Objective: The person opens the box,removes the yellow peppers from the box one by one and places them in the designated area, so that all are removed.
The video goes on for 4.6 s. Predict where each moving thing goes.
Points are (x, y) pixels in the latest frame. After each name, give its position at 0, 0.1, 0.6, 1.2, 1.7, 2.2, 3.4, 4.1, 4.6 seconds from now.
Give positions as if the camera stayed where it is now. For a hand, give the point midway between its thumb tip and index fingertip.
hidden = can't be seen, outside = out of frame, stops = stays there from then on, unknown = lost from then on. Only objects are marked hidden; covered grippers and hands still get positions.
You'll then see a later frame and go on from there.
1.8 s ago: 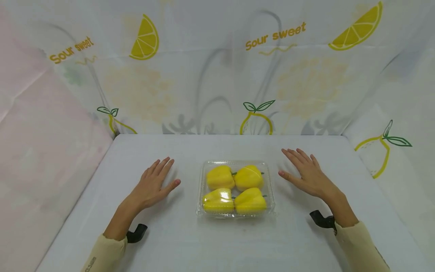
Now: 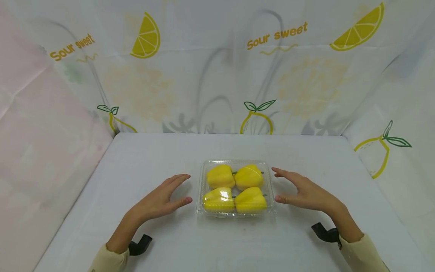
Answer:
left hand: (187, 189) (188, 190) (192, 194) (193, 198) (193, 200) (195, 199) (194, 197) (195, 199) (195, 201)
right hand: (271, 184) (270, 186) (269, 192) stops

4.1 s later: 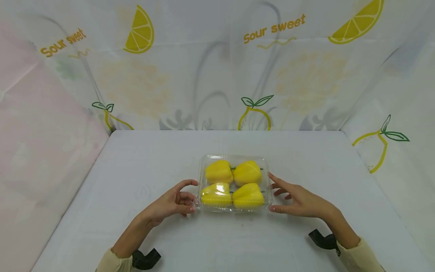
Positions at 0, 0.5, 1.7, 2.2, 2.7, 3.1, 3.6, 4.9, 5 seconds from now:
right hand: (267, 191) (266, 191) (269, 194) (270, 207) (271, 213) (271, 213) (269, 212) (270, 208) (270, 208)

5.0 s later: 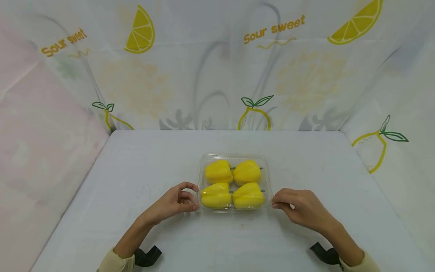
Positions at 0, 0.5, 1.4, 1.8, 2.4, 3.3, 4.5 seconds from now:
clear plastic clamshell box: (234, 183) (235, 182) (235, 176) (234, 172) (234, 167) (235, 168) (234, 172)
right hand: (270, 207) (279, 193) (279, 149) (274, 135) (265, 134) (259, 143) (256, 148)

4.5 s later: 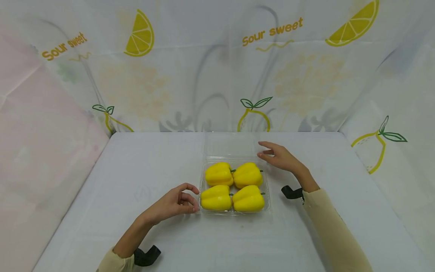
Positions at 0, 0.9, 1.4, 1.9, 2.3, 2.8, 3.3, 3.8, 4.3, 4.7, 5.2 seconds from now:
left hand: (194, 203) (194, 203) (194, 203) (193, 202) (193, 202) (193, 203) (193, 203) (194, 200) (199, 197) (206, 195) (211, 196)
right hand: (256, 150) (259, 152) (263, 162) (265, 174) (265, 184) (266, 190) stops

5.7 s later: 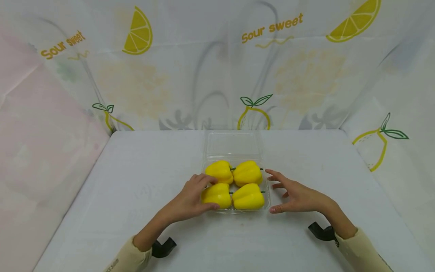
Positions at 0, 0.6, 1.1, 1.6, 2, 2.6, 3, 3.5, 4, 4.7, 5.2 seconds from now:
yellow bell pepper: (216, 196) (216, 196) (216, 196) (216, 195) (216, 194) (215, 193) (214, 190) (207, 181) (197, 177) (187, 174) (183, 173)
left hand: (215, 196) (216, 197) (216, 197) (216, 196) (215, 193) (210, 190) (207, 185) (197, 177) (186, 174) (175, 172) (171, 171)

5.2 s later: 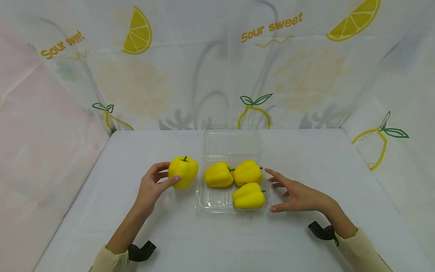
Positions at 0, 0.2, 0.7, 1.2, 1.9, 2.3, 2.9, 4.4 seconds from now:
left hand: (171, 171) (170, 170) (173, 170) (175, 168) (177, 169) (177, 170) (176, 170) (200, 179)

